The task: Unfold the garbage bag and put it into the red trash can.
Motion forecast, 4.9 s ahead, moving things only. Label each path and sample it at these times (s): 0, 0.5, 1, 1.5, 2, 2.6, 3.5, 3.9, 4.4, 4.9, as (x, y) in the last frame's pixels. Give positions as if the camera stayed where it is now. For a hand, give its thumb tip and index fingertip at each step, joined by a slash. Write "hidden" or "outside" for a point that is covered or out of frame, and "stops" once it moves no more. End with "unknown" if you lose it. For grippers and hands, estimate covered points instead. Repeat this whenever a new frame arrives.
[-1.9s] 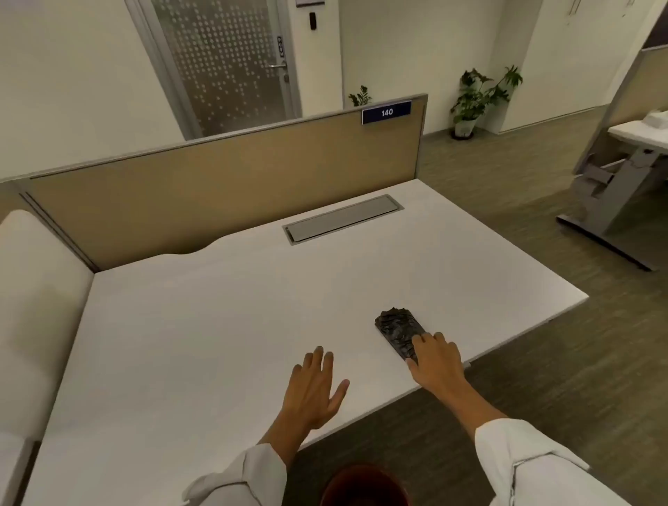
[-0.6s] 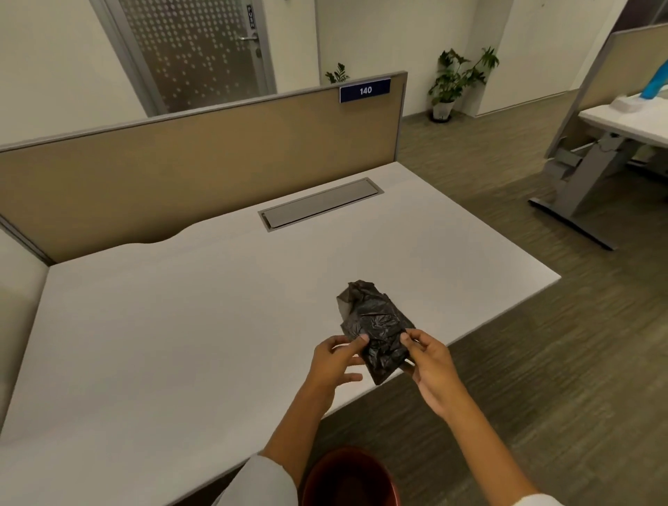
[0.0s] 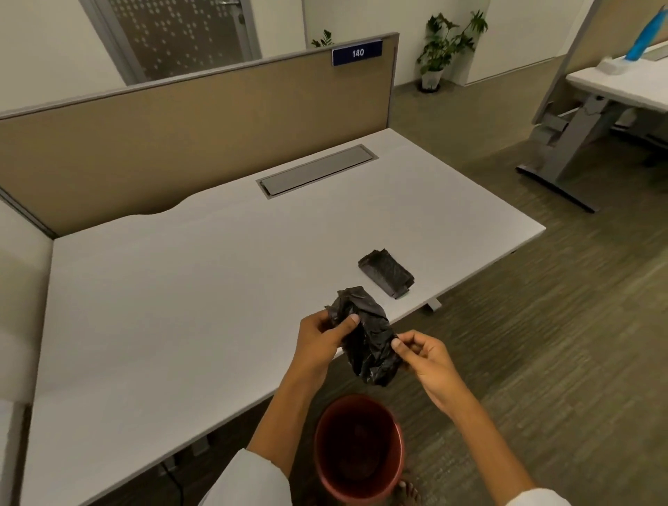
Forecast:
black garbage bag: (365, 336) (365, 370) (391, 375) (402, 407) (385, 423) (374, 419) (375, 417) (375, 433) (360, 430) (359, 431)
left hand: (359, 317)/(359, 315) (355, 355)/(352, 331) (357, 383)/(357, 338) (362, 385)/(357, 380) (328, 404)/(321, 408) (314, 408)/(321, 410) (317, 461)/(312, 389) (322, 477)/(310, 400) (311, 432)/(318, 425) (311, 428)/(315, 409)
right hand: (392, 343)/(388, 343) (397, 343)/(400, 324) (428, 361)/(423, 362) (454, 372)/(463, 377) (432, 393)/(440, 370) (439, 401)/(424, 400) (440, 430)/(424, 381) (442, 433)/(431, 395) (392, 428)/(404, 394) (399, 420)/(400, 403)

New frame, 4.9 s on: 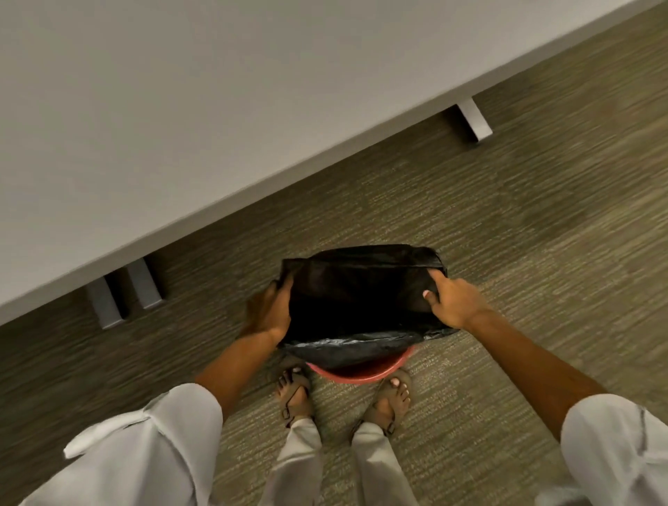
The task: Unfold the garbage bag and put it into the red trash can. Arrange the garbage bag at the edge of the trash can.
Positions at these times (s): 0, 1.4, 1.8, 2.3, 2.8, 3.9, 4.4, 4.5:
black garbage bag: (361, 305) (357, 316) stops
red trash can: (360, 369) (360, 369) (360, 369) (360, 369) (360, 369) (357, 316) stops
left hand: (283, 298)/(291, 270) (291, 367)/(296, 335) (290, 359)/(295, 361) (292, 373)/(302, 370) (285, 318)/(294, 323) (288, 304)/(300, 311) (275, 312)/(288, 316) (279, 316)/(295, 321)
right hand: (428, 293)/(430, 268) (408, 372)/(405, 342) (413, 353)/(410, 336) (400, 383)/(406, 352) (423, 289)/(420, 282) (421, 296)/(411, 312) (434, 303)/(424, 315) (421, 312)/(408, 320)

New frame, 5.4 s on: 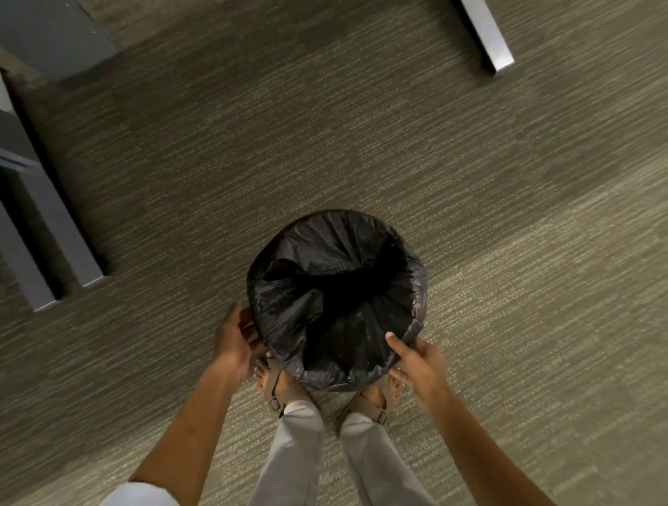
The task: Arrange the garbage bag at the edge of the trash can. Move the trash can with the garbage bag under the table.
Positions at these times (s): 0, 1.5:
black garbage bag: (337, 299) (505, 90)
red trash can: (337, 302) (495, 104)
left hand: (239, 302)/(265, 310) (261, 267)/(266, 254)
right hand: (386, 340)/(389, 339) (494, 157)/(484, 152)

